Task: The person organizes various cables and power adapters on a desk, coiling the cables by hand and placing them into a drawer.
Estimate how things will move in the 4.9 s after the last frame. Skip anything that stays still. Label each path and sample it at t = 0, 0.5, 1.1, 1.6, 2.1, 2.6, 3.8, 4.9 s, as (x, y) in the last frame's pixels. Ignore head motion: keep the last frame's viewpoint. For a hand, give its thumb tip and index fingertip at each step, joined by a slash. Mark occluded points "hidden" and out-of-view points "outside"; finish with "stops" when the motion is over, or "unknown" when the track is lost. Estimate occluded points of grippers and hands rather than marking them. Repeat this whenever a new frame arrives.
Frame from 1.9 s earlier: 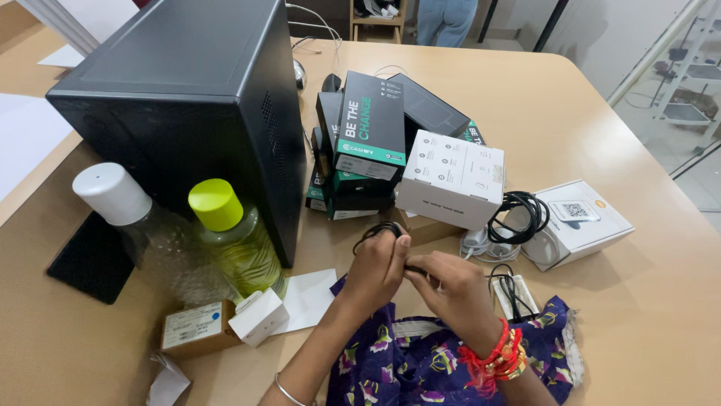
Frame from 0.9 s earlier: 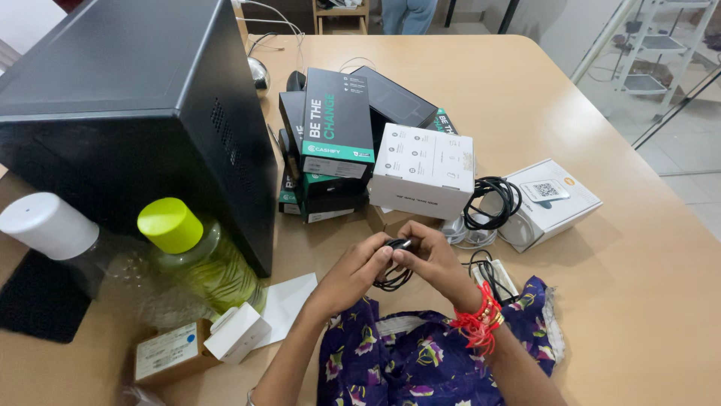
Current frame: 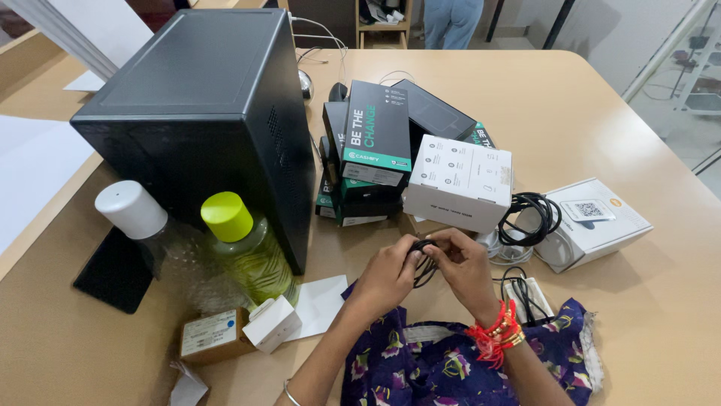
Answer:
thin black coiled cable: (422, 262) (423, 257) (401, 266) (340, 307) outside outside hidden hidden
thick black coiled cable: (530, 219) (530, 219) (530, 219) (530, 219) (530, 219) (530, 219) (530, 219) (475, 270)
left hand: (418, 249)/(418, 245) (420, 243)/(421, 238) (396, 255)/(400, 254) (350, 308)/(347, 313) outside outside (471, 354)/(464, 316) (463, 303)/(448, 269)
right hand: (425, 250)/(428, 242) (432, 249)/(424, 234) (419, 259)/(411, 250) (359, 309)/(358, 298) outside outside (526, 256)/(529, 250) (506, 266)/(499, 273)

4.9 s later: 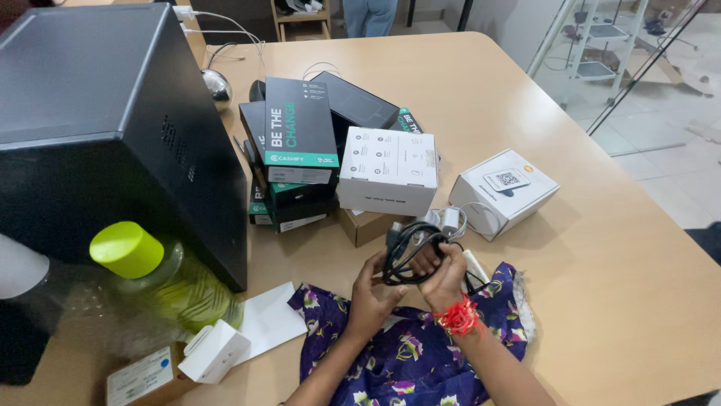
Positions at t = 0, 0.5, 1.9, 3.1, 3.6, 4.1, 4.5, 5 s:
thick black coiled cable: (413, 253) (375, 264) (377, 277) (367, 279) (373, 287) stops
left hand: (405, 287)/(387, 256) (369, 269)/(365, 256) (374, 274)/(368, 271) (368, 261)/(360, 268) (377, 271)/(367, 273) (373, 264)/(367, 274) (365, 255)/(367, 266) (369, 260)/(366, 270)
right hand: (443, 244)/(437, 251) (392, 259)/(393, 234) (396, 251)/(395, 248) (381, 261)/(388, 256) (380, 267)/(387, 261) (381, 261)/(380, 261) (373, 267)/(374, 249) (382, 260)/(376, 260)

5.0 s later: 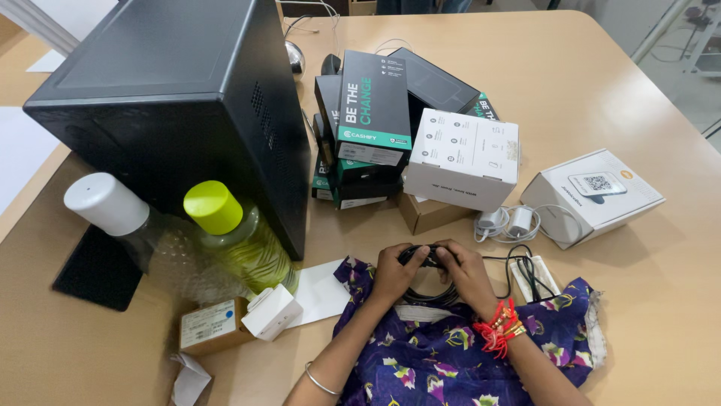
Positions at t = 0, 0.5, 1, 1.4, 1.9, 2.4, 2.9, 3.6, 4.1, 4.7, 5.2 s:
thick black coiled cable: (427, 275) (430, 279) (422, 295) (359, 311) outside outside outside outside outside hidden hidden
white charger with coiled cable: (489, 223) (489, 223) (489, 223) (489, 223) (489, 223) (489, 223) (489, 223) (489, 223) (489, 223) (492, 225) (477, 236)
left hand: (427, 249)/(421, 258) (422, 246)/(416, 257) (418, 265)/(402, 268) (340, 277)/(347, 277) (193, 389)/outside outside outside outside outside/(325, 391) (456, 293)/(452, 287) (444, 284)/(442, 280)
right hand: (440, 250)/(433, 250) (439, 251)/(427, 257) (437, 254)/(424, 277) (397, 248)/(376, 278) (272, 339)/(264, 367) outside outside outside (325, 382)/(316, 363) (494, 230)/(505, 219) (471, 253)/(491, 229)

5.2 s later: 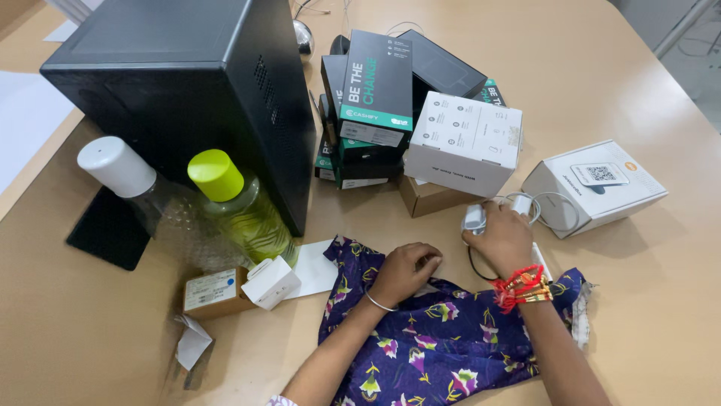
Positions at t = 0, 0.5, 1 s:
white charger with coiled cable: (475, 219) (390, 226) (393, 225)
left hand: (438, 260)/(437, 257) (383, 223)/(394, 215) (396, 233)/(392, 213)
right hand: (467, 232)/(488, 211) (389, 248)/(388, 210) (415, 212)/(410, 198)

